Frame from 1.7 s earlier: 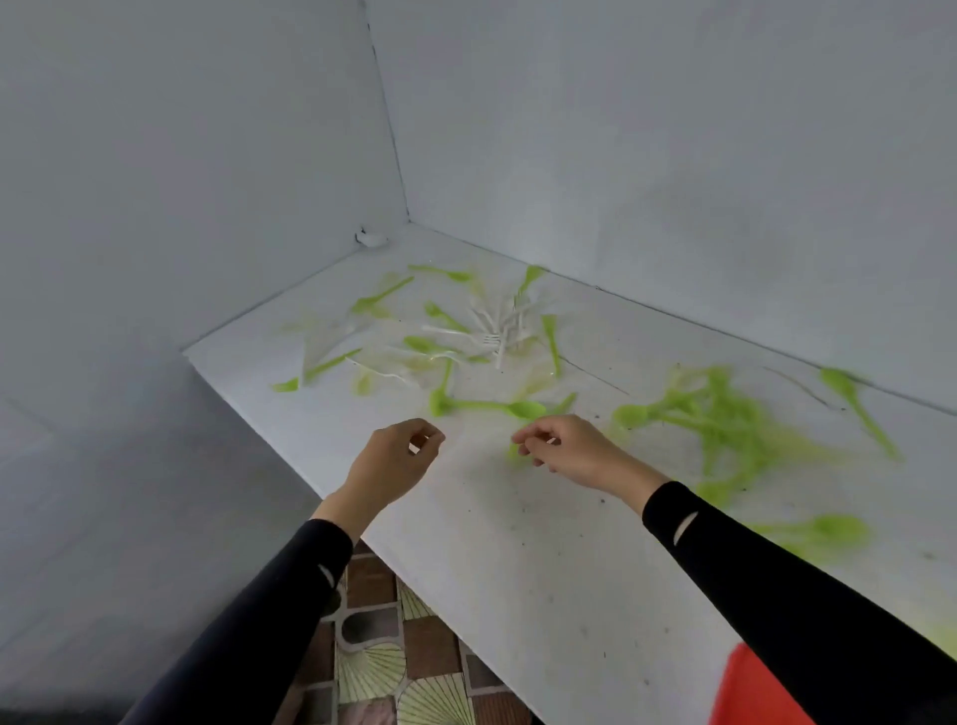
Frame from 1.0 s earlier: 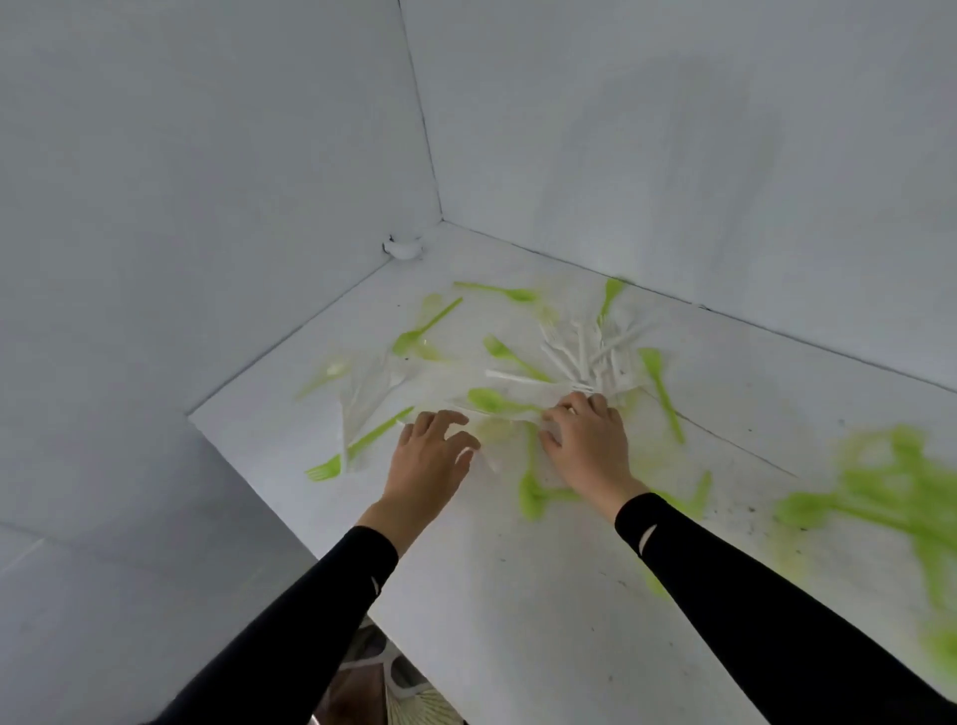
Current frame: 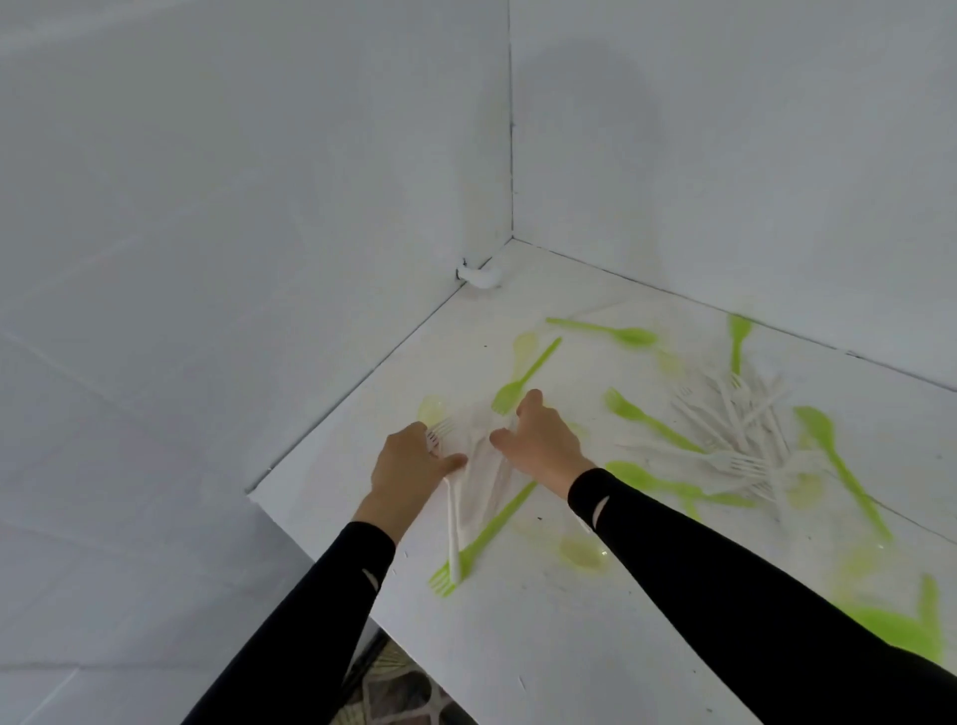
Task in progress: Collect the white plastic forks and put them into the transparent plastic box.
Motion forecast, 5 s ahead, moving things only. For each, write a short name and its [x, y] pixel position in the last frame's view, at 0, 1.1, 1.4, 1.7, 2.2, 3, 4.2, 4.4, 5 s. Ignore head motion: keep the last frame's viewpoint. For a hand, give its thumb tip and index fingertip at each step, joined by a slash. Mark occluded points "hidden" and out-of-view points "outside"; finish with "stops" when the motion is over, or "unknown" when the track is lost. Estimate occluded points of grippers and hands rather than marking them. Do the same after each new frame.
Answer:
bunch of white plastic forks: [452, 501] [585, 408] [698, 419] [734, 447] [609, 289] [701, 330] [663, 360] [651, 365] [707, 405]
left hand: [462, 454]/[427, 454] [600, 371]/[580, 361] [717, 425]/[683, 427] [742, 476]/[729, 442] [619, 300]/[596, 292] [693, 332]/[726, 322] [597, 299]/[663, 319] [656, 313]/[659, 327] [648, 312]/[666, 323]
right hand: [501, 430]/[526, 410] [798, 403]/[783, 397] [806, 455]/[811, 479] [800, 443]/[800, 465] [756, 433]/[768, 418] [775, 350]/[793, 336] [752, 427]/[736, 437] [739, 418]/[729, 453] [703, 430]/[717, 460]

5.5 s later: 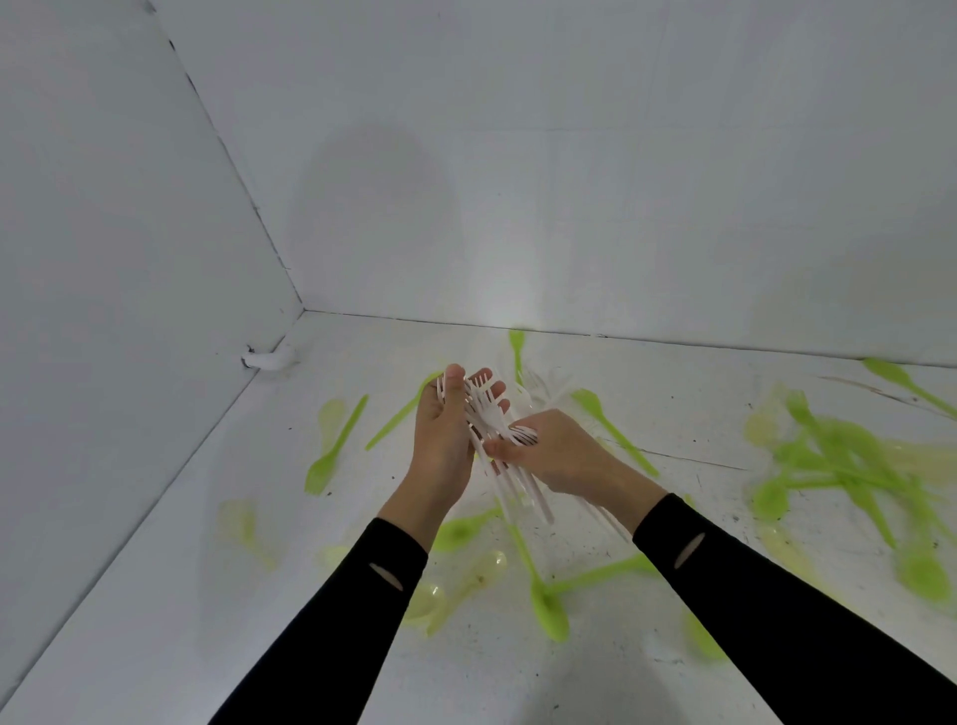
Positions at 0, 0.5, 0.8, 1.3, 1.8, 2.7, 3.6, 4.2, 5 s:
bunch of white plastic forks: [490, 433] [463, 445] [483, 419] [481, 456] [511, 450] [446, 434] [449, 423] [474, 383] [490, 402]
small bunch of white plastic forks: [538, 395] [538, 395] [538, 395] [538, 395] [538, 395] [538, 395] [531, 401] [560, 393] [551, 399]
left hand: [456, 369]/[469, 376] [414, 368]/[442, 386] [487, 366]/[493, 405] [496, 379]/[501, 401] [503, 418]/[528, 429] [469, 390]/[464, 389] [469, 385]/[465, 390] [481, 338]/[484, 354] [499, 354]/[482, 349]
right hand: [482, 439]/[501, 469] [489, 426]/[493, 452] [481, 441]/[491, 470] [536, 434]/[527, 411] [517, 409]/[515, 424] [572, 427]/[606, 417] [524, 408]/[540, 405] [516, 405]/[529, 410] [514, 417]/[515, 416]

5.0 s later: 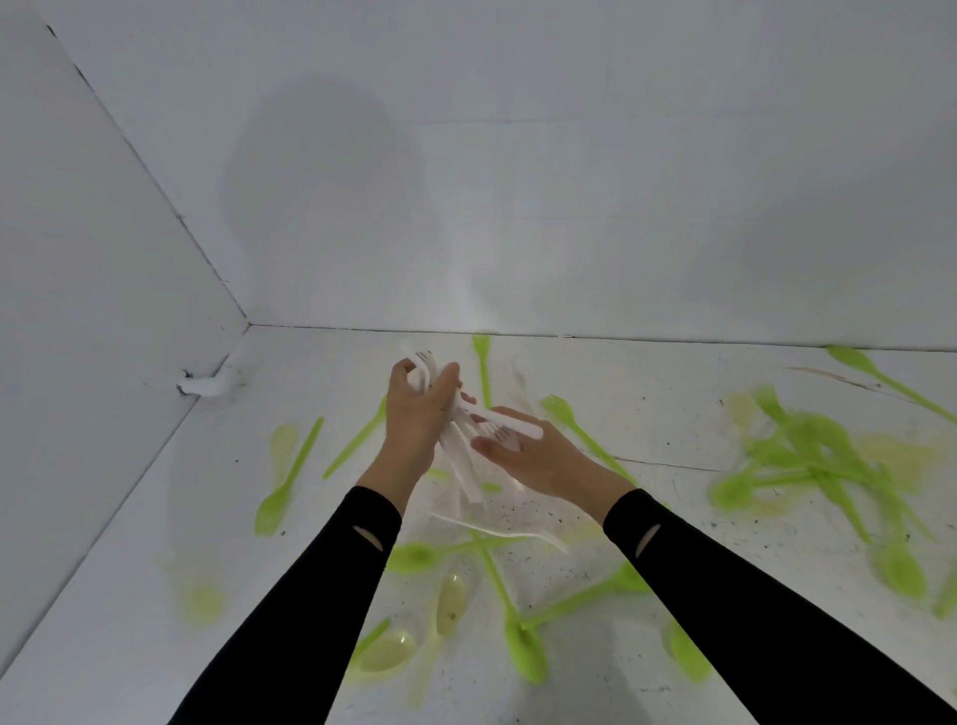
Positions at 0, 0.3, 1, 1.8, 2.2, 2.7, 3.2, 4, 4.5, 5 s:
bunch of white plastic forks: [449, 422] [401, 413] [479, 395] [535, 385] [828, 416] outside outside outside outside outside
small bunch of white plastic forks: [505, 433] [546, 436] [526, 480] [743, 518] hidden hidden hidden hidden hidden hidden
left hand: [455, 368]/[437, 363] [415, 357]/[395, 354] [498, 370]/[476, 347] [551, 379]/[528, 373] [927, 379]/[873, 351] outside outside outside outside outside
right hand: [476, 437]/[477, 433] [525, 425]/[540, 439] [534, 473]/[526, 448] [663, 488]/[664, 479] outside outside outside outside outside outside

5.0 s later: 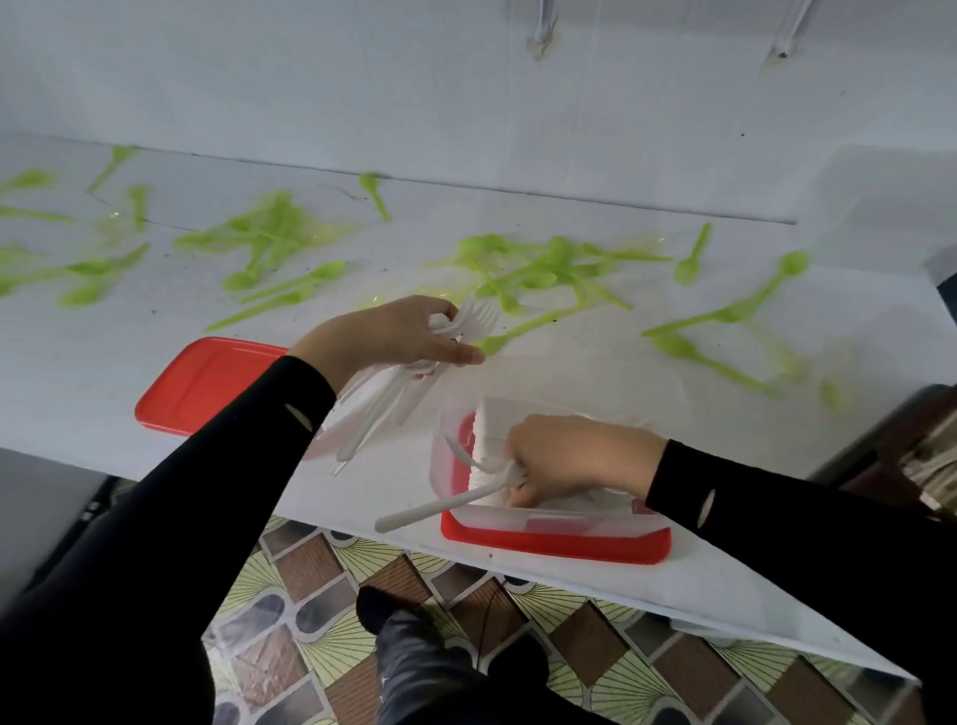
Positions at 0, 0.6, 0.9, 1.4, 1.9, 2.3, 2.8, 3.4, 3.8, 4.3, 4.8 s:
bunch of white plastic forks: [407, 381] [431, 287] [499, 201] [631, 244] [605, 230] [611, 276] [624, 286] [608, 283] [614, 286] [616, 288] [611, 310]
small bunch of white plastic forks: [486, 481] [522, 329] [662, 229] [697, 243] [722, 260] [713, 251] [698, 258] [687, 288] [683, 276] [692, 291] [661, 282]
left hand: [486, 356]/[458, 348] [486, 252]/[459, 237] [531, 147]/[491, 145] [667, 225]/[650, 207] [621, 212]/[599, 235] [659, 216]/[645, 235] [685, 242]/[665, 260] [647, 225]/[640, 242] [660, 232]/[648, 251] [663, 240]/[644, 258] [678, 267]/[664, 284]
right hand: [507, 496]/[537, 483] [496, 365]/[506, 347] [651, 223]/[660, 223] [674, 243]/[676, 245] [695, 242]/[690, 218] [684, 215]/[674, 227] [688, 209]/[683, 229] [694, 240]/[696, 247] [678, 237]/[666, 234] [673, 235]/[656, 262] [661, 238]/[631, 254]

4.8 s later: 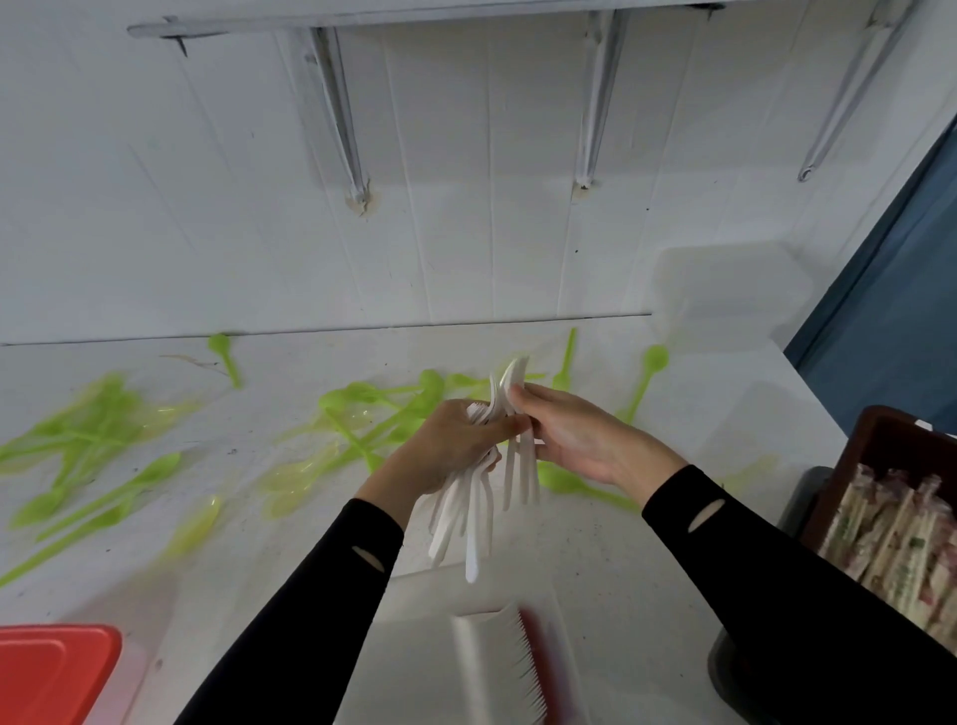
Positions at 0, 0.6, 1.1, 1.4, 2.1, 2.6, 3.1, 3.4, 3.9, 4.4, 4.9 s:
bunch of white plastic forks: [470, 478] [438, 395] [433, 392] [444, 446] [445, 442] [461, 453] [448, 445] [454, 435] [450, 426] [457, 441] [462, 446]
small bunch of white plastic forks: [520, 431] [521, 449] [547, 450] [545, 421] [529, 415] [533, 413] [509, 439] [499, 447] [508, 437] [529, 419] [518, 414]
left hand: [529, 417]/[520, 438] [454, 356]/[439, 357] [451, 363]/[431, 375] [482, 360]/[479, 370] [474, 371]/[470, 385] [502, 390]/[504, 391] [459, 362]/[458, 372] [457, 368]/[455, 372] [440, 359]/[439, 372] [509, 388]/[499, 381] [505, 388]/[503, 393]
right hand: [507, 387]/[485, 403] [489, 398]/[470, 419] [510, 418]/[495, 431] [531, 388]/[504, 391] [514, 378]/[506, 386] [519, 370]/[508, 361] [489, 408]/[479, 421] [475, 422]/[462, 419] [484, 412]/[476, 413] [519, 381]/[508, 389] [516, 379]/[506, 379]

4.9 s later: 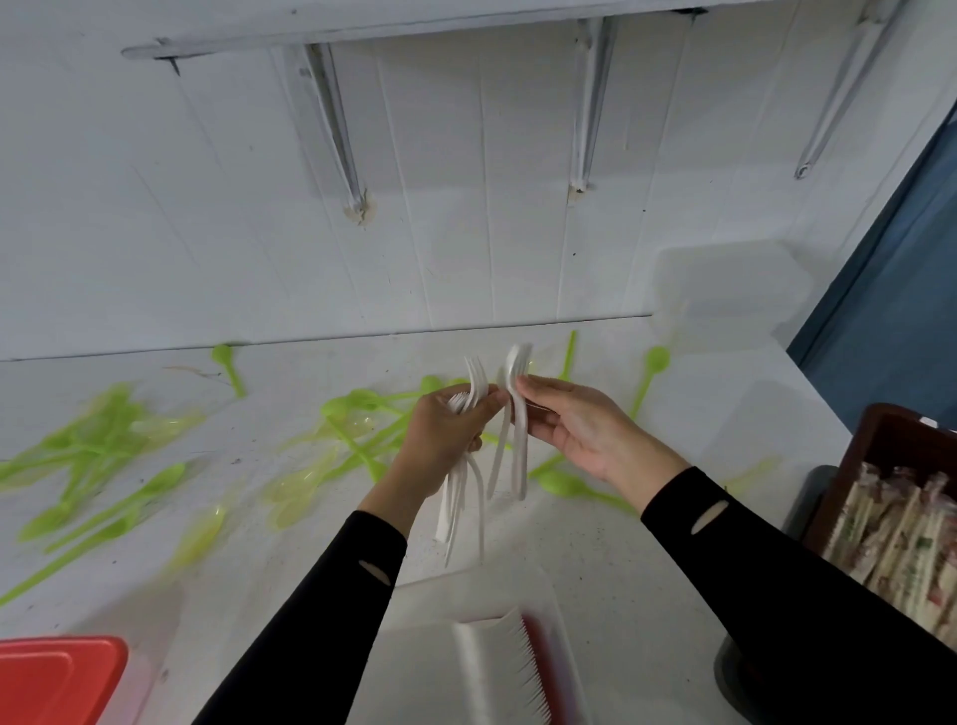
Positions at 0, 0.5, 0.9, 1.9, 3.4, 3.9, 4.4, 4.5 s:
bunch of white plastic forks: [462, 451] [460, 465] [476, 463] [477, 458] [481, 455] [477, 463] [479, 432] [477, 430]
small bunch of white plastic forks: [517, 419] [521, 420] [540, 433] [544, 413] [521, 443] [501, 475] [491, 435] [489, 432]
left hand: [504, 393]/[502, 398] [510, 404]/[475, 394] [503, 420]/[495, 416] [475, 373]/[481, 403] [478, 366]/[486, 386] [458, 347]/[453, 373] [443, 357]/[452, 372] [443, 356]/[454, 363]
right hand: [514, 384]/[505, 384] [517, 383]/[506, 391] [503, 395]/[512, 408] [510, 382]/[512, 384] [489, 404]/[490, 406] [466, 451]/[463, 408] [469, 463]/[456, 387] [469, 466]/[457, 389]

